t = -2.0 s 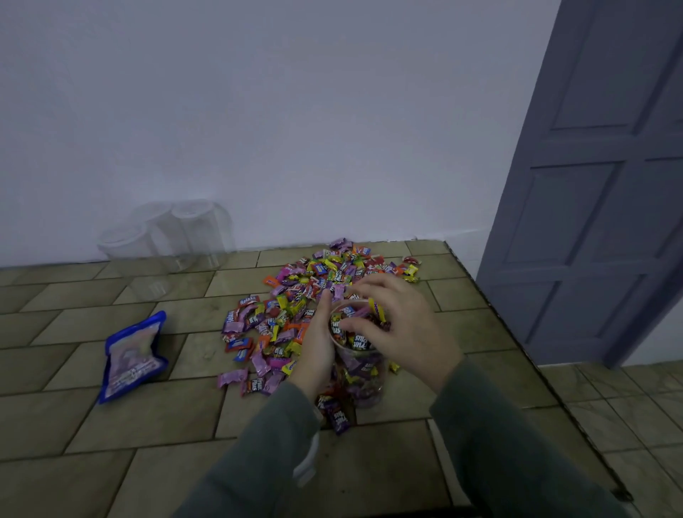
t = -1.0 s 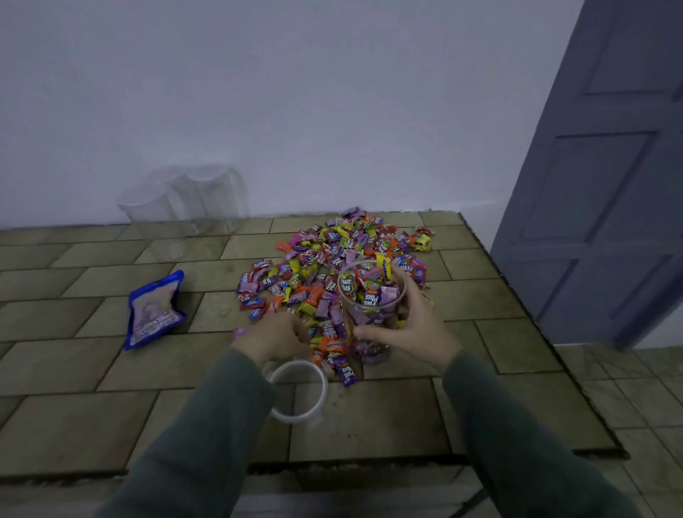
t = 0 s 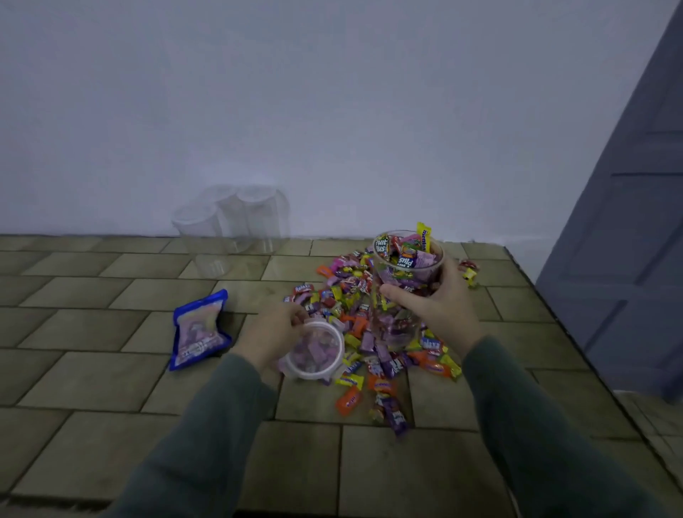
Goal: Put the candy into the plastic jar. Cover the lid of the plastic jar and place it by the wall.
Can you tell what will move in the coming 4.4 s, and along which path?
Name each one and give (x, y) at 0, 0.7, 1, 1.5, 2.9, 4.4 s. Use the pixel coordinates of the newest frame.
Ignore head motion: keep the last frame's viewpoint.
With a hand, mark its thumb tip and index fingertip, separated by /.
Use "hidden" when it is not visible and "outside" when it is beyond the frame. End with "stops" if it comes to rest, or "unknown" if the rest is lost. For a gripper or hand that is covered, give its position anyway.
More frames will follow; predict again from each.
clear plastic jar full of candy: (403, 286) (285, 226) (270, 232) (267, 242) stops
round white-rimmed lid: (314, 350) (242, 277) (244, 284) (248, 293) stops
clear plastic jar: (261, 220) (261, 220) (261, 220) (261, 220) (306, 182) (434, 363)
round white-rimmed lid: (256, 194) (256, 194) (256, 194) (256, 194) (296, 149) (438, 330)
left hand: (305, 327)/(308, 324) (236, 270)/(245, 270) (247, 271)/(251, 273) (233, 254)/(232, 262) (308, 157)/(296, 134) (476, 331)/(430, 314)
right hand: (382, 291)/(408, 247) (266, 229)/(297, 204) (255, 237)/(279, 214) (283, 254)/(294, 219) (306, 188)/(308, 154) (418, 386)/(415, 342)

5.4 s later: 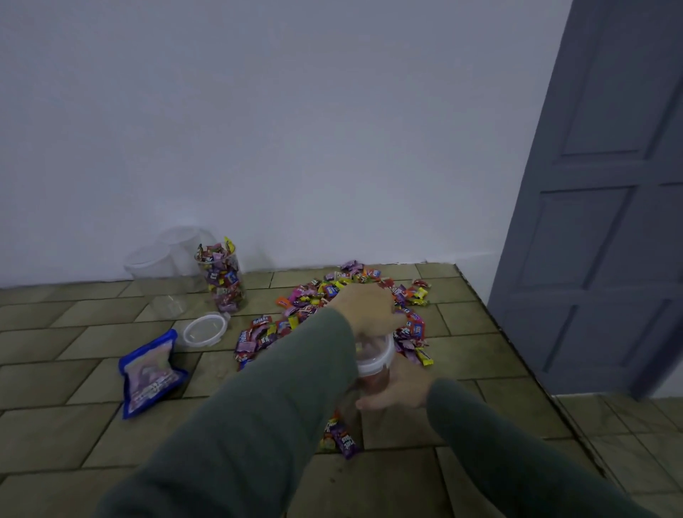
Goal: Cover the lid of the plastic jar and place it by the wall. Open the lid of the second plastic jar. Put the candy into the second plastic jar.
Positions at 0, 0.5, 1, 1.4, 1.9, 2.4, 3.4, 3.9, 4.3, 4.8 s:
clear plastic jar: (370, 378) (368, 388) (364, 390) (368, 379) (362, 378) (361, 382) (354, 379) stops
round white-rimmed lid: (369, 350) (363, 367) (356, 367) (364, 345) (276, 385) (247, 444) (240, 439) stops
left hand: (401, 309)/(373, 321) (432, 362)/(391, 349) (420, 372)/(406, 353) (383, 369)/(387, 322) (289, 359)/(295, 368) (271, 420)/(268, 410) (330, 400)/(328, 361) (332, 372)/(326, 358) (330, 365)/(328, 353) (317, 329)/(309, 319)
right hand: (365, 406)/(353, 366) (352, 401)/(359, 346) (348, 403)/(349, 373) (368, 408)/(357, 373) (365, 414)/(355, 355) (361, 419)/(353, 354) (369, 372)/(355, 353) (352, 376)/(347, 359) (354, 363)/(348, 347) (361, 331)/(359, 312)

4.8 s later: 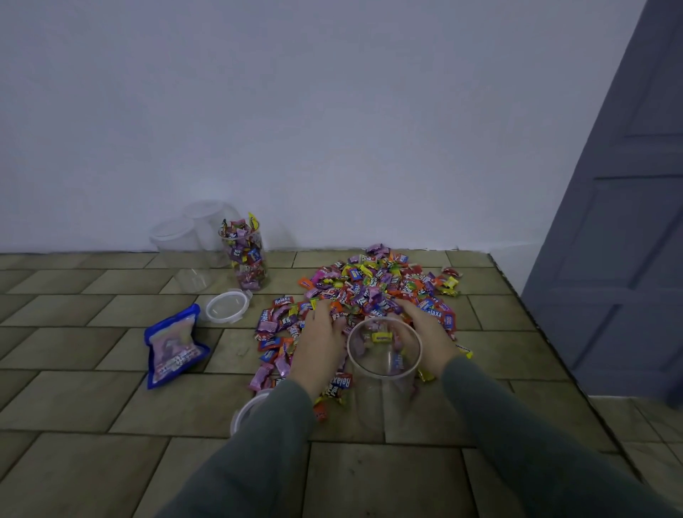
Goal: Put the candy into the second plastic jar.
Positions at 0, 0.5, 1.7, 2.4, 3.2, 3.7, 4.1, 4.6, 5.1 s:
handful of orange and mixed candies: (333, 318) (333, 264) (355, 291) (381, 407) (381, 407) hidden hidden hidden hidden
handful of purple, blue and orange candies: (406, 311) (418, 253) (404, 268) (392, 276) (396, 310) (378, 311) (380, 396) (380, 396) hidden
left hand: (342, 315)/(334, 303) (344, 260)/(339, 256) (375, 286)/(380, 297) (342, 305)/(396, 332) (347, 306)/(388, 329) (347, 308)/(381, 318) (351, 307)/(392, 331) (355, 308)/(390, 326) (362, 267)/(366, 270)
right hand: (388, 320)/(386, 300) (419, 252)/(405, 258) (405, 260)/(401, 259) (392, 278)/(390, 269) (364, 330)/(370, 314) (363, 321)/(350, 304) (372, 305)/(372, 318) (371, 305)/(366, 308) (392, 271)/(390, 273)

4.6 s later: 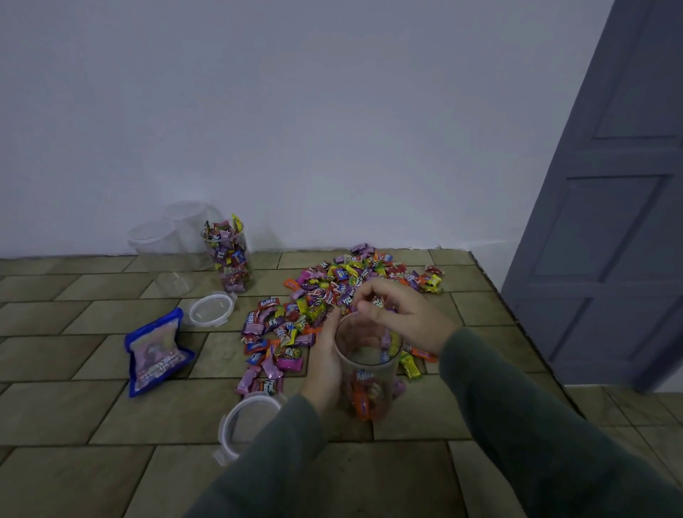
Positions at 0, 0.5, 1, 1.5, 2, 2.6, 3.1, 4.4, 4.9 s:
handful of pink and purple candies: hidden hidden hidden hidden (364, 265) (356, 241) (341, 252) (330, 281) (342, 291)
handful of red and orange candies: hidden hidden hidden hidden (383, 268) (380, 250) (385, 246) (407, 283) (408, 288)
left hand: (342, 308)/(376, 325) (347, 267)/(352, 270) (374, 251)/(362, 241) (375, 253)/(371, 246) (371, 260)/(365, 259) (358, 238)/(360, 237) (343, 250)/(347, 249) (329, 280)/(335, 266) (351, 289)/(354, 272)
right hand: (358, 304)/(353, 308) (377, 270)/(375, 273) (407, 265)/(421, 256) (374, 260)/(375, 247) (373, 273)/(376, 265) (368, 253)/(371, 251) (370, 237)/(374, 249) (414, 241)/(418, 258) (414, 250)/(412, 262)

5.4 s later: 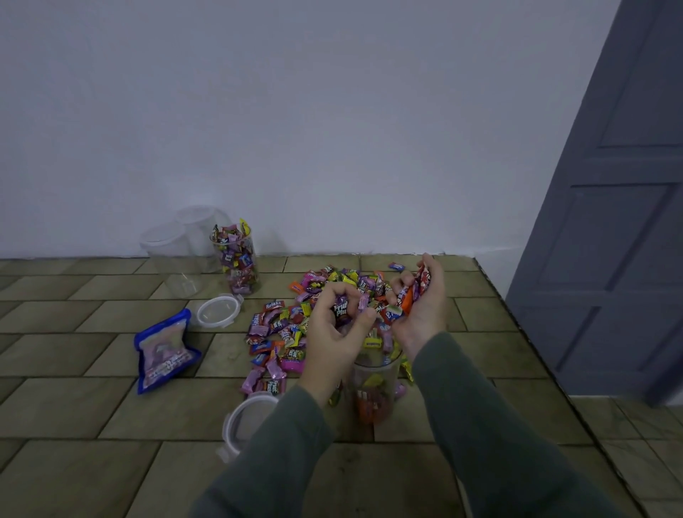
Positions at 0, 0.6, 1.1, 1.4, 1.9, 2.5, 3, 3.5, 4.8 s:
handful of pink and purple candies: (348, 307) (369, 389) hidden hidden hidden hidden hidden hidden hidden
handful of red and orange candies: (409, 294) (400, 290) (385, 280) (380, 285) (373, 296) (373, 305) (379, 313) (368, 389) hidden
left hand: (373, 306)/(363, 296) (331, 301)/(376, 317) (330, 299)/(374, 321) (333, 303)/(372, 321) (334, 301)/(369, 314) (335, 302)/(372, 314) (336, 306)/(368, 316) (338, 303)/(370, 317) (327, 274)/(313, 267)
right hand: (417, 254)/(415, 268) (401, 250)/(400, 270) (366, 260)/(364, 274) (360, 285)/(363, 277) (354, 296)/(352, 300) (355, 300)/(350, 309) (348, 336)/(338, 310) (376, 301)/(343, 288) (333, 285)/(321, 265)

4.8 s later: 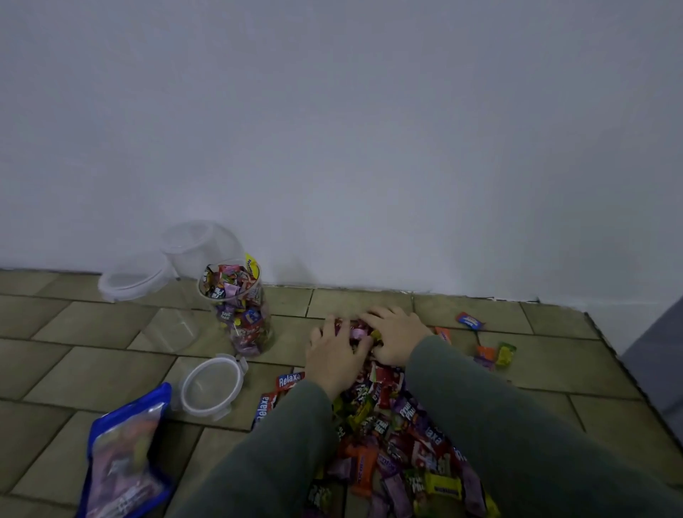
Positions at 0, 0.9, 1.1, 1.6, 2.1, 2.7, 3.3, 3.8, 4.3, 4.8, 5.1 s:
handful of pink and dark candies: (352, 335) (369, 328) (371, 334) (377, 379) outside outside outside outside outside hidden hidden
handful of pink and yellow candies: (375, 334) (402, 319) (426, 309) (492, 338) (607, 435) outside (632, 511) (631, 513) (586, 514) outside outside
left hand: (369, 333)/(349, 314) (380, 331)/(374, 336) (381, 332)/(380, 339) (397, 371)/(393, 384) (452, 493)/(455, 498) outside outside outside outside (395, 504)/outside (401, 514)/outside
right hand: (377, 347)/(360, 310) (401, 325)/(389, 314) (419, 314)/(407, 306) (476, 344)/(467, 325) (555, 422)/(586, 430) outside (587, 515)/(605, 479) (589, 513)/(598, 492) (548, 492)/(560, 511) outside/(494, 516) outside

